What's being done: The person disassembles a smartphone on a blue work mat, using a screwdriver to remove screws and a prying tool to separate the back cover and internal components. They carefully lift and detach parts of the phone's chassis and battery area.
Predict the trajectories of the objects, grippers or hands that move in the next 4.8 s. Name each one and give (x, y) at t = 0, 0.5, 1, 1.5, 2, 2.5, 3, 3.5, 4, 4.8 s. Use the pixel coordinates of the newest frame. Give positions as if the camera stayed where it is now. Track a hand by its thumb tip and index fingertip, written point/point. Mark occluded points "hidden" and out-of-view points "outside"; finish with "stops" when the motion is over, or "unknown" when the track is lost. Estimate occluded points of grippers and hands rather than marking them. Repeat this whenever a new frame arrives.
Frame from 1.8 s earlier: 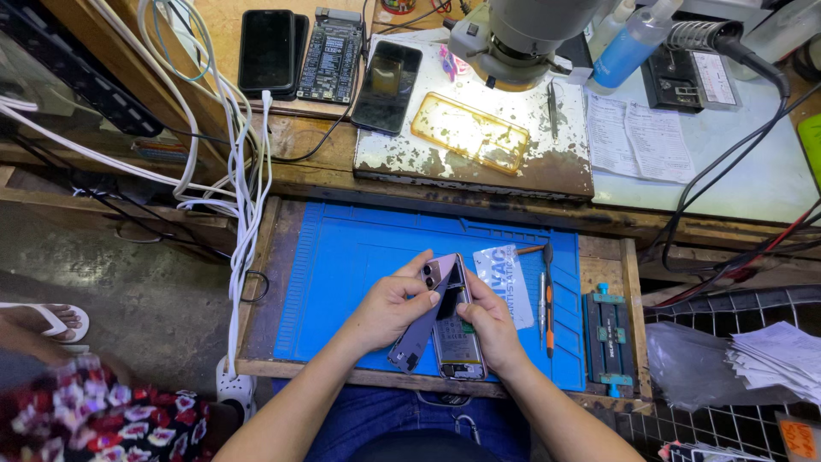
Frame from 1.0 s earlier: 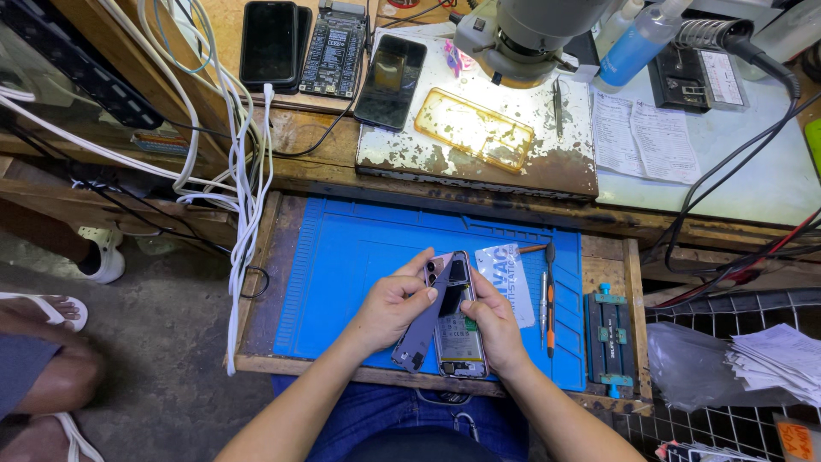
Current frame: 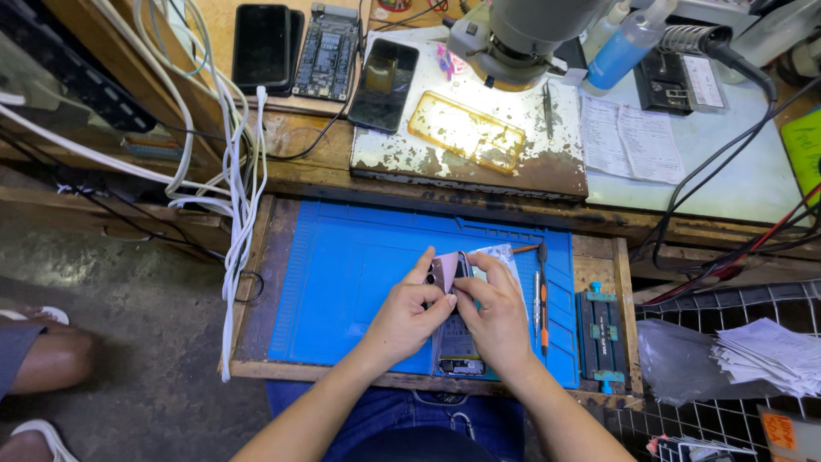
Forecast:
purple phone back cover: (443, 302) (446, 307) (463, 314) (471, 308) (476, 297) (467, 297) (465, 295) (459, 296) (438, 302) (392, 289)
smartphone body with exposed battery: (459, 321) (459, 319) (475, 328) (480, 318) (481, 314) (475, 314) (472, 312) (471, 311) (463, 308) (445, 297)
left hand: (450, 302)/(450, 310) (454, 313)/(444, 323) (466, 329)/(474, 274) (499, 325)/(473, 251) (486, 300)/(475, 268) (469, 281)/(461, 256) (466, 274)/(463, 257) (463, 269)/(461, 260) (450, 260)/(441, 265) (385, 233)/(379, 247)
right hand: (457, 295)/(458, 281) (511, 290)/(497, 280) (479, 308)/(480, 265) (466, 316)/(492, 273) (483, 303)/(504, 269) (483, 291)/(498, 259) (482, 285)/(496, 254) (482, 282)/(495, 252) (480, 278)/(492, 246) (463, 259)/(466, 234)

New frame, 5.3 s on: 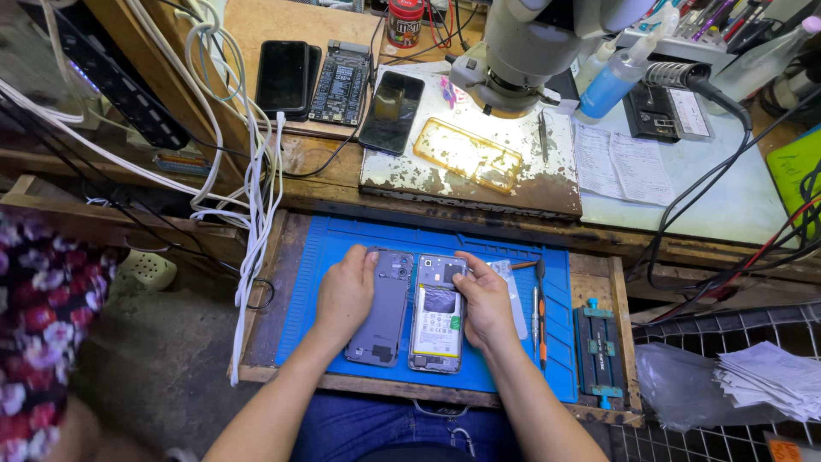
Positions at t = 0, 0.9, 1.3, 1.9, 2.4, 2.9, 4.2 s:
purple phone back cover: (381, 308) (350, 327) (356, 328) (364, 327) (359, 333) (371, 344) (348, 319)
left hand: (374, 254)/(365, 266) (340, 271)/(330, 285) (342, 278)/(340, 290) (349, 281)/(355, 288) (347, 285)/(352, 294) (357, 294)/(364, 302) (346, 276)/(337, 272)
right hand: (455, 276)/(453, 253) (456, 268)/(457, 250) (427, 289)/(428, 269) (405, 306)/(410, 300) (423, 331)/(426, 329) (417, 325)/(412, 313) (516, 281)/(507, 286)

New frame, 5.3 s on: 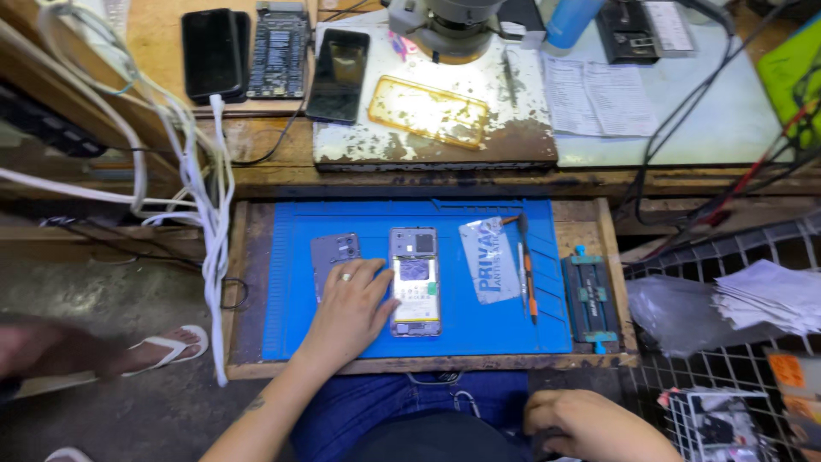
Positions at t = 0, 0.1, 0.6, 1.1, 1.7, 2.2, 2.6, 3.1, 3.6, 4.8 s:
smartphone body with exposed battery: (414, 282) (414, 282) (412, 281) (417, 283) (421, 280) (414, 276) (416, 274) (432, 294) stops
plastic card printed PRIVACY: (489, 259) (489, 259) (489, 259) (489, 259) (497, 259) (512, 244) (579, 233) (568, 230) stops
copper-handled craft knife: (505, 221) (505, 221) (505, 221) (505, 221) (505, 221) (505, 221) (505, 221) (483, 227) (472, 234) (460, 289)
left hand: (394, 304)/(390, 273) (389, 293)/(391, 273) (434, 347)/(381, 296) (444, 346)/(384, 297) (436, 338)/(383, 278) (430, 319)/(393, 264) (417, 321)/(396, 268) (404, 328)/(417, 274) (427, 320)/(434, 264) (427, 289)/(424, 284)
right hand: (548, 454)/(532, 436) (549, 439)/(537, 420) (399, 287)/(397, 277) (392, 286)/(399, 279) (480, 268)/(507, 235) (530, 254)/(532, 236) (600, 228)/(601, 214) (514, 241)/(507, 221) (485, 235)/(481, 226) (487, 291)/(484, 279)

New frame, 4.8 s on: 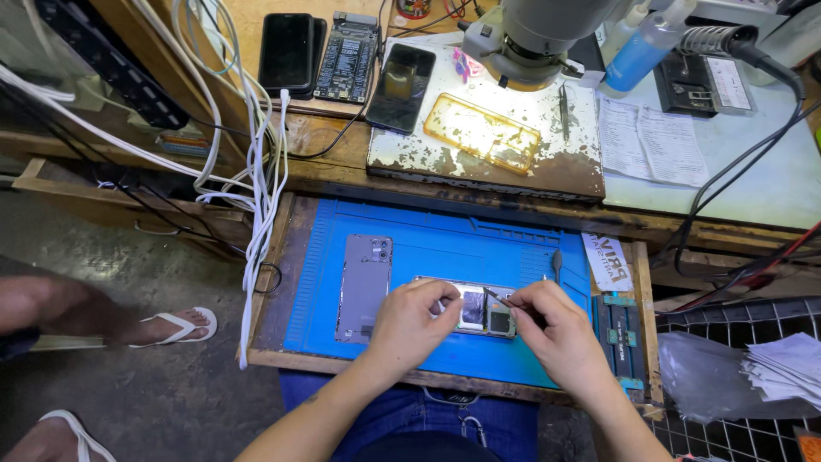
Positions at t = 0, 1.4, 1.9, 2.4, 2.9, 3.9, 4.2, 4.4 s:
copper-handled craft knife: (511, 303) (496, 337) (512, 296) (494, 292) (503, 283) (507, 286) (501, 288) (498, 286)
left hand: (459, 303)/(456, 298) (442, 365)/(450, 364) (433, 424)/(424, 408) (420, 337)/(417, 293) (419, 338)/(416, 296) (423, 339)/(419, 282) stops
right hand: (516, 312)/(513, 301) (510, 359)/(500, 347) (508, 298)/(503, 284) (488, 307)/(485, 297) (487, 300)/(485, 295) (492, 300)/(487, 297) (484, 302)/(480, 299) (482, 302)/(478, 298)

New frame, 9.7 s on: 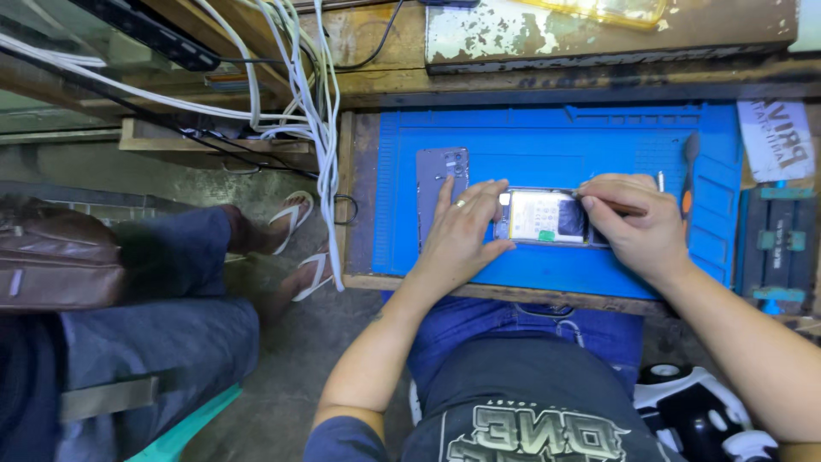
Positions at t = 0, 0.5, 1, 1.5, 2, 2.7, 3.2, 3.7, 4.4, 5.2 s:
copper-handled craft knife: (609, 203) (602, 199) (601, 199) (607, 195) (598, 199) (598, 193) (606, 185) (615, 195) (610, 186) (596, 169)
left hand: (510, 248)/(504, 184) (510, 248)/(503, 183) (511, 250)/(507, 183) (511, 248)/(504, 183) (511, 250)/(506, 186) (511, 246)/(504, 180) (517, 242)/(507, 193) (559, 199)/(547, 195) (497, 326)/(487, 325) (506, 190)/(499, 193)
right hand: (585, 201)/(582, 195) (579, 202)/(575, 195) (578, 200)/(572, 194) (586, 196)/(580, 196) (575, 201)/(568, 196) (575, 194)/(568, 191) (586, 188)/(575, 183) (594, 201)/(581, 192) (583, 192)/(575, 178) (573, 173)/(570, 162)

